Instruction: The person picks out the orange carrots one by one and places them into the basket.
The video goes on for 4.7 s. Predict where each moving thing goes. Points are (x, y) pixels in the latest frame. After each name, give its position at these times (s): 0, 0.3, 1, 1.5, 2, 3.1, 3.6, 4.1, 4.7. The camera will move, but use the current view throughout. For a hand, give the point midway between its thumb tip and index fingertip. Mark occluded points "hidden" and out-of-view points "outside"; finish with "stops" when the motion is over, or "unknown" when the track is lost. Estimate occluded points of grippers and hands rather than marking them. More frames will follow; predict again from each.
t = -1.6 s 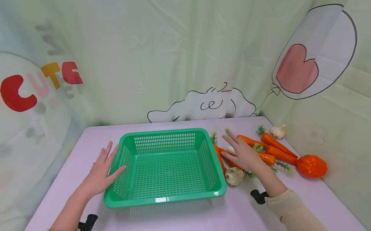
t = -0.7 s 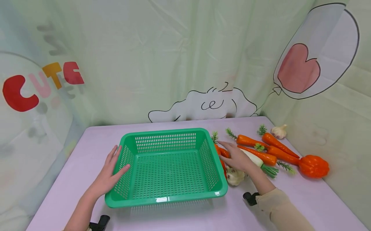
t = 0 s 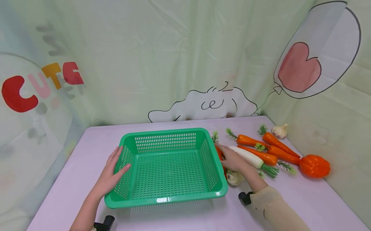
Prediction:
orange carrot with green top: (220, 158) (220, 157) (220, 157) (220, 155) (222, 154) (214, 144) (199, 140) (186, 141) (171, 148)
right hand: (223, 151) (221, 152) (218, 153) (223, 151) (226, 147) (218, 137) (203, 133) (189, 133) (174, 141)

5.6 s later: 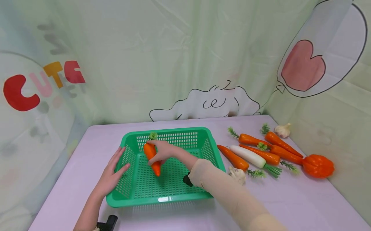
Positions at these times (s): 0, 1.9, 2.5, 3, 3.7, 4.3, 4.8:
orange carrot with green top: (152, 159) (139, 175) stops
right hand: (156, 152) (144, 167) (145, 164) (144, 160) (159, 149) (187, 141) (211, 136)

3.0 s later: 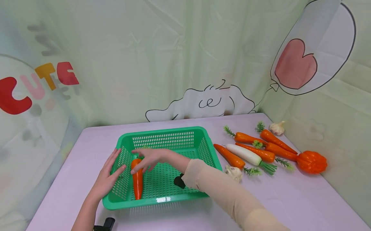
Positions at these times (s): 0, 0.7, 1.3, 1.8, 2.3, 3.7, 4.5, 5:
right hand: (141, 161) (155, 150) (183, 141) (207, 135) (225, 135) (266, 136) (277, 141) (282, 148)

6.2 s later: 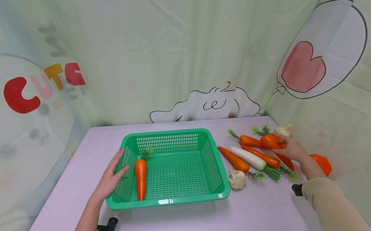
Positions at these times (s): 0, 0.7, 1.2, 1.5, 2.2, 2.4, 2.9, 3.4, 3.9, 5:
orange carrot with green top: (277, 150) (264, 144) (249, 143) (239, 142) (220, 142) (214, 142) (199, 145) (188, 146) (179, 150) (170, 166)
right hand: (279, 142) (268, 136) (255, 131) (244, 130) (225, 129) (219, 131) (202, 134) (191, 136) (183, 140) (174, 156)

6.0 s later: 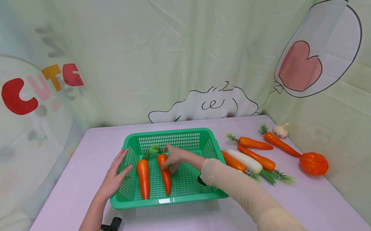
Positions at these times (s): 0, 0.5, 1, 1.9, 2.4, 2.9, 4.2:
right hand: (171, 160) (172, 153) (178, 147) (208, 146) (225, 142) (235, 142) (239, 153)

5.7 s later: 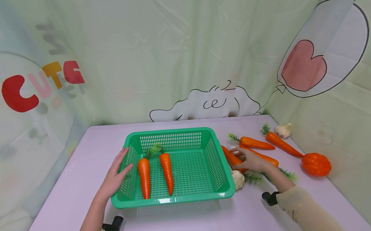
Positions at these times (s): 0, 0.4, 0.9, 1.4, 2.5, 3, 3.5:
orange carrot with green top: (234, 159) (236, 155) (235, 149) (228, 143) (189, 139) (172, 149) (164, 160)
right hand: (239, 159) (243, 154) (243, 148) (237, 143) (196, 138) (178, 149) (170, 159)

